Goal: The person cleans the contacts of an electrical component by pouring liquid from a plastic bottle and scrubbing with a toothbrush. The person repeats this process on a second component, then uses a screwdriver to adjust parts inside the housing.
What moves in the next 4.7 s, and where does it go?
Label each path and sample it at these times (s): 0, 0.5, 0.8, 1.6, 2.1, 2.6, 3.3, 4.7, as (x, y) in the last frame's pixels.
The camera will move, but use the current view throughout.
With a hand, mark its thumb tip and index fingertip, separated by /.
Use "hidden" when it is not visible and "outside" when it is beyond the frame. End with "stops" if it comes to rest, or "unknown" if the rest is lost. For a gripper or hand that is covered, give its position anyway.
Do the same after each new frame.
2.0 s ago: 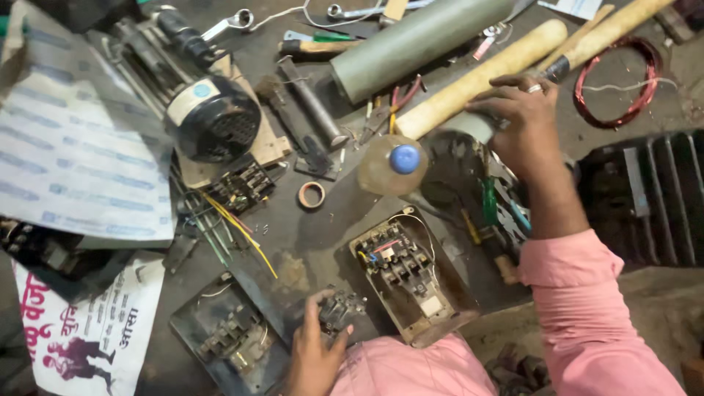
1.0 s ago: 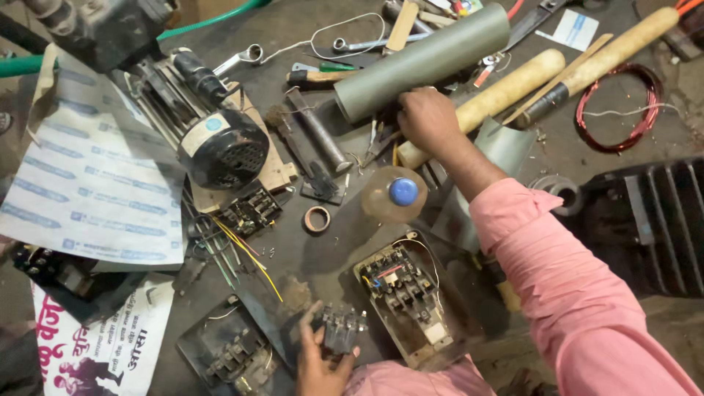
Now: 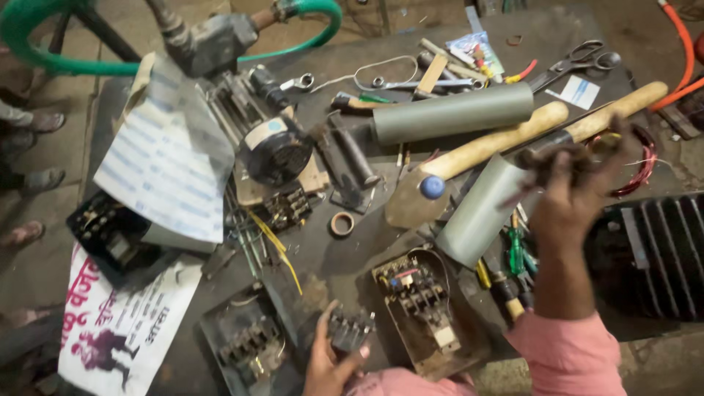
black electrical contact block: (350, 329) (309, 353) (270, 391) outside (242, 389) (256, 359) (209, 393) outside
plastic bottle with blue cap: (417, 199) (417, 199) (417, 199) (417, 199) (417, 199) (417, 199) (417, 199) (282, 346)
pink and yellow toothbrush: (530, 189) (440, 352) (395, 342) (299, 320) stops
left hand: (365, 353)/(336, 303) (322, 367)/(307, 340) outside/(273, 367) outside/(186, 384) outside/(219, 365) outside/(196, 360) outside/(188, 386) outside
right hand: (562, 155)/(611, 127) (459, 279)/(453, 278) (331, 305)/(321, 275) (293, 346)/(281, 315) outside/(267, 387) outside/(260, 379) (379, 242)/(430, 203) outside

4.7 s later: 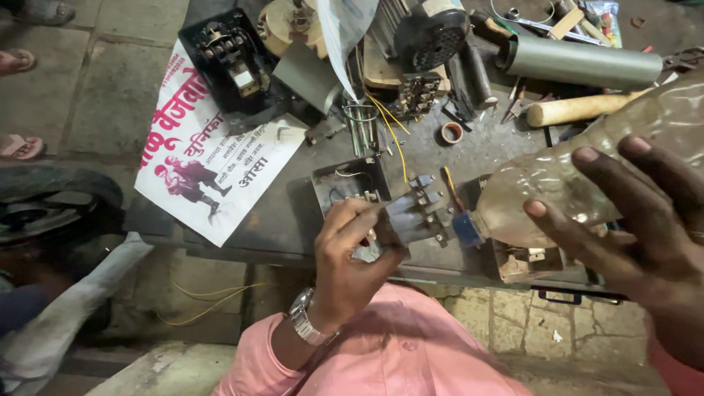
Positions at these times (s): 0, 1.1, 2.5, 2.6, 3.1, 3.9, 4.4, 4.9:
black electrical contact block: (414, 216) (407, 203) (377, 204) (377, 204) (383, 204) (394, 211) (389, 200) (390, 199)
plastic bottle with blue cap: (600, 171) (558, 153) (573, 158) (576, 158) (579, 156) (576, 154) (575, 162) (570, 168)
left hand: (400, 249)/(386, 212) (394, 245)/(379, 207) (377, 232)/(373, 203) (381, 230)/(378, 204) (381, 232)/(374, 200) (386, 241)/(378, 199) (395, 227)/(384, 203) (389, 218)/(388, 203)
right hand: (549, 216)/(531, 194) (525, 217)/(488, 177) (549, 191)/(513, 164) (556, 189)/(517, 164) (551, 189)/(512, 167) (589, 199)/(519, 165) (566, 207)/(517, 174) (575, 213)/(503, 187)

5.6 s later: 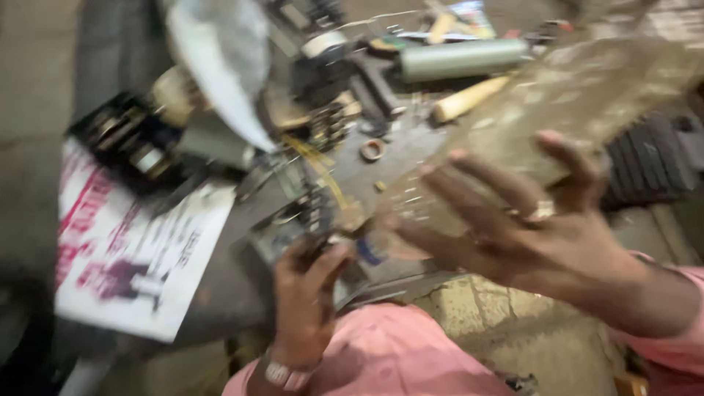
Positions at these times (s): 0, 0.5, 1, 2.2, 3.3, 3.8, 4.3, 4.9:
black electrical contact block: (328, 218) (330, 243) (374, 279) (384, 298) (338, 253) (339, 242) (348, 243) (344, 237)
plastic bottle with blue cap: (528, 137) (549, 148) (519, 163) (491, 176) (445, 185) (408, 182) (433, 170) (423, 160)
left hand: (337, 247)/(336, 237) (352, 251)/(328, 218) (383, 275)/(354, 249) (385, 287)/(359, 264) (366, 272)/(344, 231) (339, 269)/(311, 220) (357, 258)/(328, 210) (336, 258)/(313, 215)
right hand: (425, 237)/(384, 211) (486, 209)/(442, 189) (542, 210)/(488, 187) (531, 214)/(470, 190) (444, 212)/(467, 130) (439, 219)/(381, 207) (446, 220)/(383, 203) (413, 193)/(439, 136)

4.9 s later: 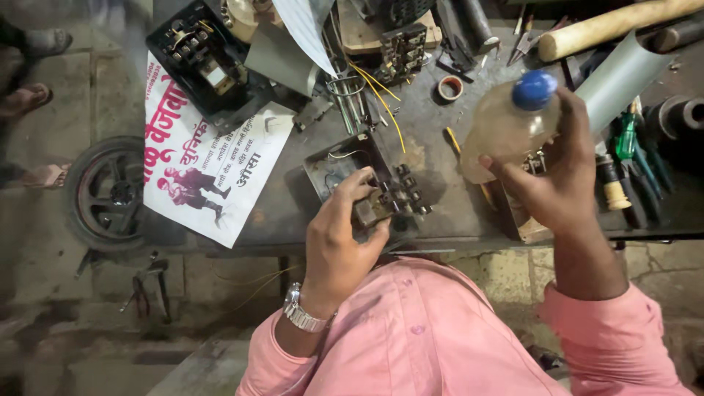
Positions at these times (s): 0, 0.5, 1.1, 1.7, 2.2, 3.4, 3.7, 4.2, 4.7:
black electrical contact block: (396, 198) (383, 194) (386, 189) (385, 192) (397, 214) (364, 244) (369, 263) (374, 279) (364, 283)
plastic bottle with blue cap: (508, 126) (482, 140) (466, 149) (445, 218) (445, 218) (447, 217) (511, 156) (469, 88) (431, 79)
pink and yellow toothbrush: (466, 163) (466, 163) (466, 163) (483, 182) (480, 122) (326, 149) (352, 162) (364, 178) (347, 186)
left hand: (384, 217)/(366, 169) (378, 219)/(349, 169) (378, 215)/(345, 169) (382, 218)/(351, 178) (380, 239)/(386, 186) (343, 263)/(355, 217) (346, 280)/(365, 237) (343, 291)/(364, 252) (334, 292)/(357, 253)
right hand: (489, 162)/(543, 96) (449, 176)/(487, 123) (469, 189)/(504, 134) (475, 202)/(487, 175) (465, 147)/(480, 113) (462, 270)/(428, 220) (501, 206)/(500, 126) (497, 98)/(442, 61) (473, 73)/(386, 58)

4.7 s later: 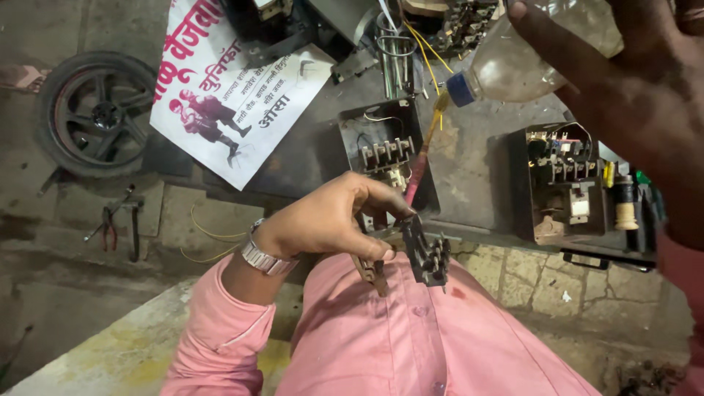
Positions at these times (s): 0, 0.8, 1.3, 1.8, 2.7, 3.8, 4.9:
plastic bottle with blue cap: (548, 49) (535, 49) (532, 49) (528, 52) (524, 51) (535, 67) (614, 44)
pink and yellow toothbrush: (427, 146) (423, 151) (420, 153) (418, 156) (414, 157) (427, 147) (428, 140)
right hand: (585, 54)/(516, 13) (569, 40)/(504, 24) (565, 41)/(497, 21) (590, 36)/(497, 13) (586, 41)/(479, 24) (511, 88)/(576, 42) (570, 62)/(674, 43)

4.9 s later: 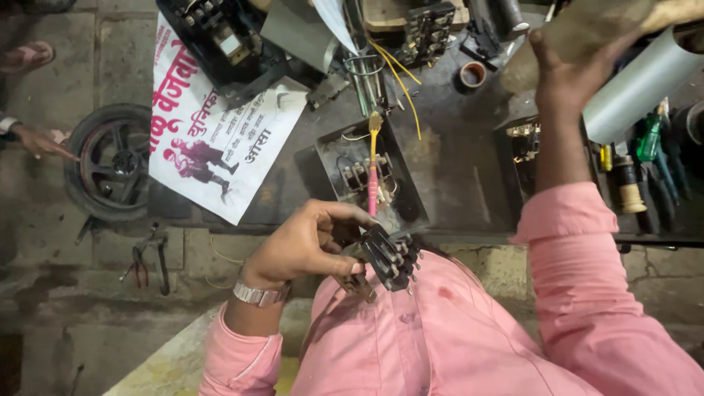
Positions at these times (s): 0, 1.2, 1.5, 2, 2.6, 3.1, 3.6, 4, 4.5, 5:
black electrical contact block: (387, 259) (371, 241) (341, 233) (403, 263) (338, 232) (327, 214) (315, 211) (309, 207) (325, 209) (340, 213)
plastic bottle with blue cap: (572, 33) hidden hidden (495, 112) stops
pink and yellow toothbrush: (373, 164) (326, 163) (283, 167) (360, 172) (451, 182) (380, 225) (363, 242) (379, 227) (392, 215) (378, 209)
left hand: (358, 271)/(377, 230) (344, 265)/(355, 215) (320, 258)/(323, 212) (377, 284)/(385, 231) (310, 247)/(310, 200) (270, 199)/(302, 191) (268, 198)/(299, 193) (269, 191)/(309, 186) (303, 199)/(315, 186) (340, 213)/(319, 192)

